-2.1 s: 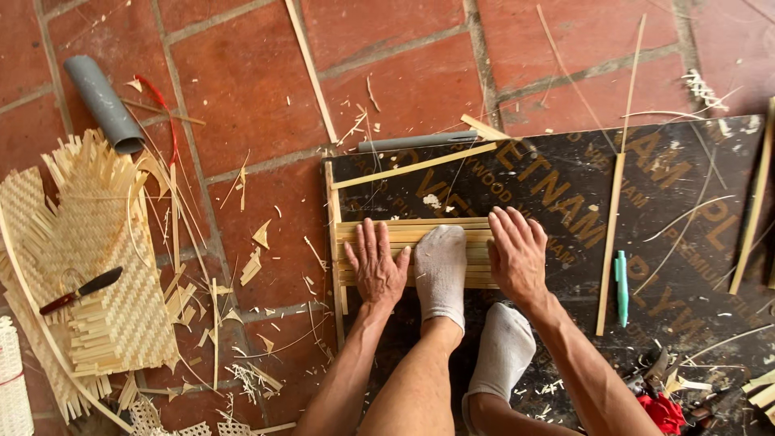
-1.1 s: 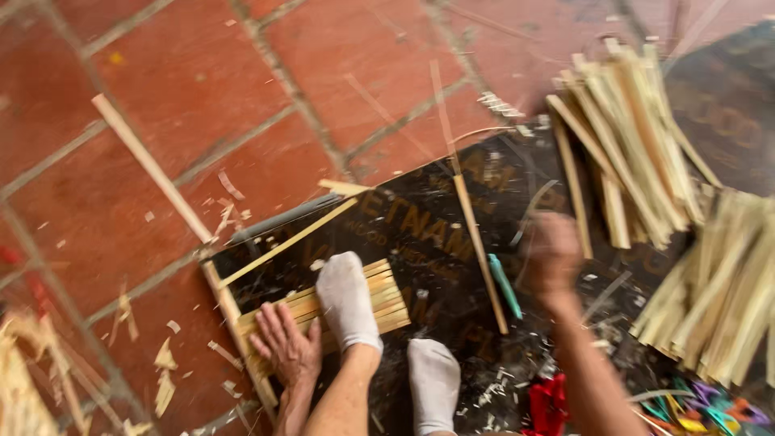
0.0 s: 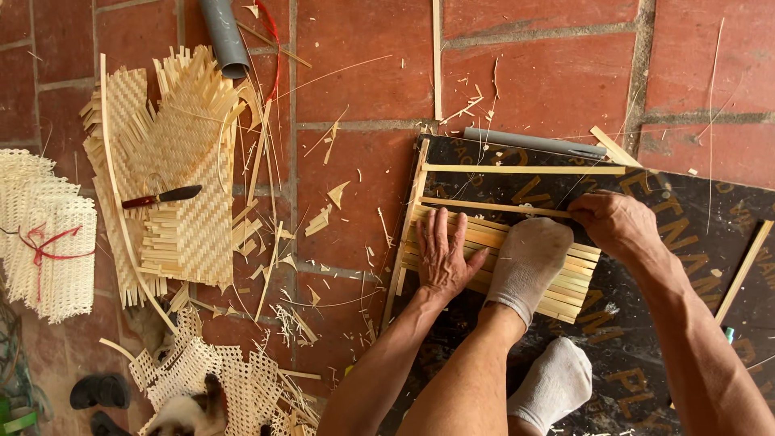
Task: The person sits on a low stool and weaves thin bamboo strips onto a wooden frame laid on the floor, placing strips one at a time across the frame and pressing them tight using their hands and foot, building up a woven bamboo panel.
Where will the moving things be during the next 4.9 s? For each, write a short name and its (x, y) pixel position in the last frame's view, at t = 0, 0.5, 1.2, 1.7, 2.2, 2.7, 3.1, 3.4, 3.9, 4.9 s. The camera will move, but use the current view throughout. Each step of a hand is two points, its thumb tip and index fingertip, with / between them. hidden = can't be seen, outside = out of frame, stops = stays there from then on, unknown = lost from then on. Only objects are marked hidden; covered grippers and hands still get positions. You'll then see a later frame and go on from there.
thin bamboo strip: (499, 208) (501, 218) (496, 237) hidden hidden hidden hidden hidden hidden hidden
thin bamboo strip: hidden hidden hidden outside outside (491, 243) (509, 210) (508, 209) (506, 224) hidden
left hand: (483, 250)/(461, 213) (484, 255)/(459, 216) (470, 262)/(454, 224) (456, 260)/(442, 227) unknown
right hand: (574, 211)/(571, 210) (586, 225)/(586, 221) (600, 264)/(604, 261) outside outside (568, 264)/(567, 252) (580, 223)/(584, 219) (582, 214)/(583, 211) (580, 237)/(581, 232) outside

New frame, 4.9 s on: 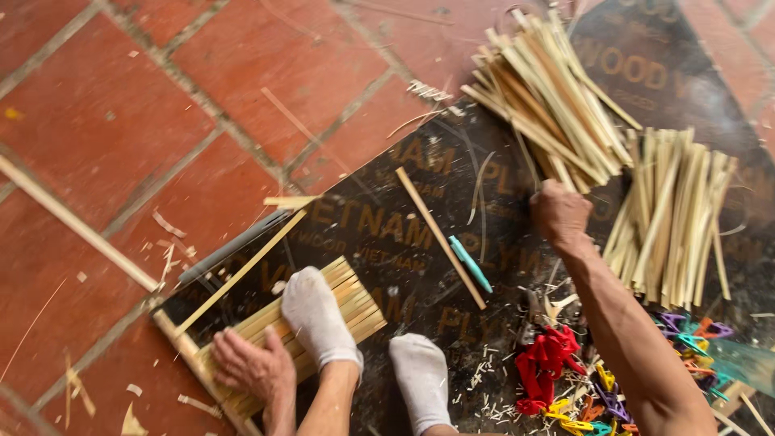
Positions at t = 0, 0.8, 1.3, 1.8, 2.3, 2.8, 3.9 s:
thin bamboo strip: (524, 148) (263, 266) (263, 269) (270, 283) hidden hidden hidden
thin bamboo strip: hidden hidden hidden hidden (525, 124) (513, 93) (269, 273)
left hand: (272, 328)/(225, 328) (276, 306)/(231, 305) (275, 308)/(228, 306) (268, 320)/(227, 311) (263, 333)/(234, 318) (274, 317)/(241, 311) (279, 306)/(236, 298)
right hand: (542, 188)/(548, 196) (306, 230)/(301, 226) (302, 236)/(300, 231) (330, 247)/(330, 242) (569, 146)/(571, 147) (549, 157)/(553, 156) (320, 238)/(318, 233)

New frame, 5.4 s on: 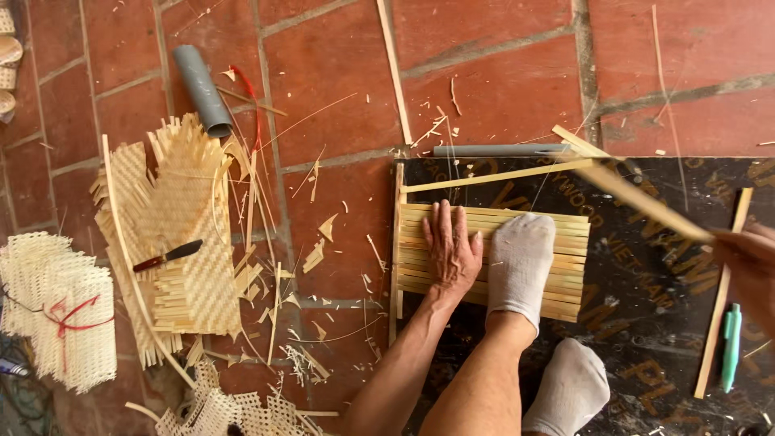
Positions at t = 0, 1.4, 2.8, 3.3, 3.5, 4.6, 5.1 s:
long yellow bamboo strip: (498, 176) (489, 181) (482, 194) (482, 194) (484, 194) (489, 207) (489, 207)
left hand: (479, 233)/(458, 206) (486, 233)/(483, 206) (492, 230)/(475, 202) (492, 231)/(477, 203) (492, 234)/(477, 205) (482, 237)/(478, 206) (493, 223)/(505, 201)

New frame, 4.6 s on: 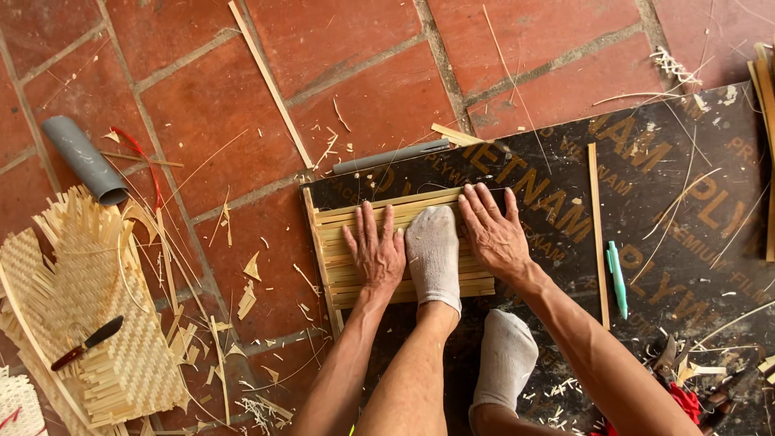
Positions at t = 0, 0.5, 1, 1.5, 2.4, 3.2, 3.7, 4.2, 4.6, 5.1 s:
tan bamboo measuring strip: (598, 235) (598, 235) (598, 235) (590, 222) (458, 258) (455, 241) stops
left hand: (400, 231)/(387, 204) (406, 217)/(411, 193) (451, 225)/(450, 201) (449, 221)/(447, 202) (450, 234)/(445, 192) (452, 230)/(447, 194) (455, 233)/(449, 195) (459, 238)/(451, 197) stops
right hand: (468, 223)/(464, 194) (460, 224)/(457, 192) (457, 226)/(456, 193) (583, 286)/(602, 287) (472, 310)/(470, 303) (465, 312)/(475, 310) (468, 316)/(477, 314) (474, 311)/(486, 307) (469, 307)/(480, 308) (471, 295)/(479, 294)

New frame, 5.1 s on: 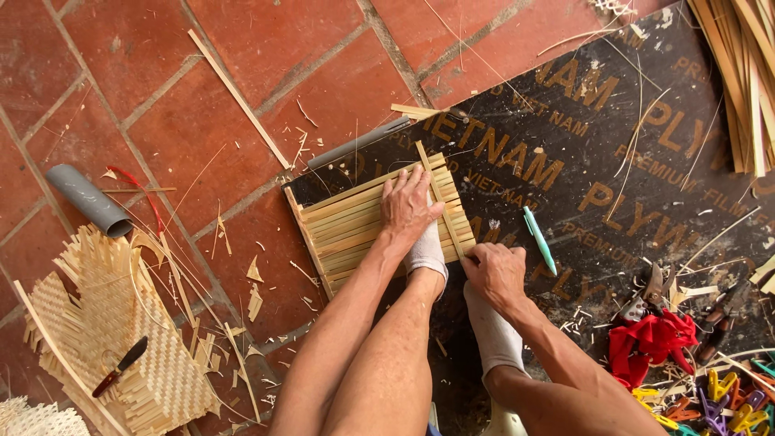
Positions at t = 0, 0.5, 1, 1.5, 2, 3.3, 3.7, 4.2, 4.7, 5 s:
teal pen: (540, 240) (540, 240) (530, 222) (439, 162) (418, 169) (447, 160) (442, 147) (484, 238) (452, 262) (465, 243)
tan bamboo measuring strip: (442, 206) (440, 207) (449, 209) (451, 207) (454, 207) (453, 207) (455, 205) (456, 205) (437, 196) (450, 187)
left hand: (442, 206)/(427, 169) (440, 206)/(427, 168) (446, 205)/(431, 167) (448, 203)/(433, 165) (444, 200)/(433, 166) (444, 200)/(435, 167) (448, 202)/(435, 165) (445, 199)/(437, 165) (429, 199)/(424, 175) (420, 186)/(417, 168)
right hand: (462, 259)/(469, 256) (451, 235)/(457, 237) (539, 235)/(550, 232) (455, 164)/(456, 155) (442, 171)/(444, 155) (446, 169)/(452, 179) (434, 145)/(437, 141) (475, 229)/(476, 220) (475, 250)/(476, 242) (500, 234)/(505, 227)

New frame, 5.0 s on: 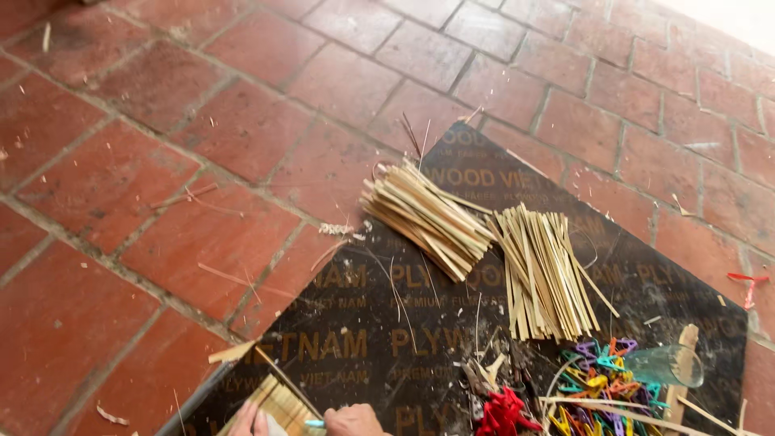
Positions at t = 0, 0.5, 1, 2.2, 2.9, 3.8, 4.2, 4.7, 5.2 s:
teal pen: (316, 424) (406, 322) stops
tan bamboo measuring strip: (288, 383) (383, 297) (388, 302) stops
bunch of flat bamboo strips: (269, 412) (269, 412) (269, 412) outside outside (430, 292) (551, 264) (521, 256) (521, 256)
thin bamboo strip: hidden hidden hidden hidden hidden hidden hidden (465, 232) (420, 238)
left hand: (263, 400)/(254, 385) (270, 400)/(262, 389) (273, 404)/(263, 391) outside outside outside outside outside outside
right hand: (345, 396)/(346, 388) (411, 330)/(417, 324) (325, 356)/(308, 342) (282, 423)/(248, 399) (288, 419)/(257, 409) (463, 346)/(462, 341) (557, 296)/(572, 290) (488, 260)/(500, 273) (447, 271)/(449, 272)

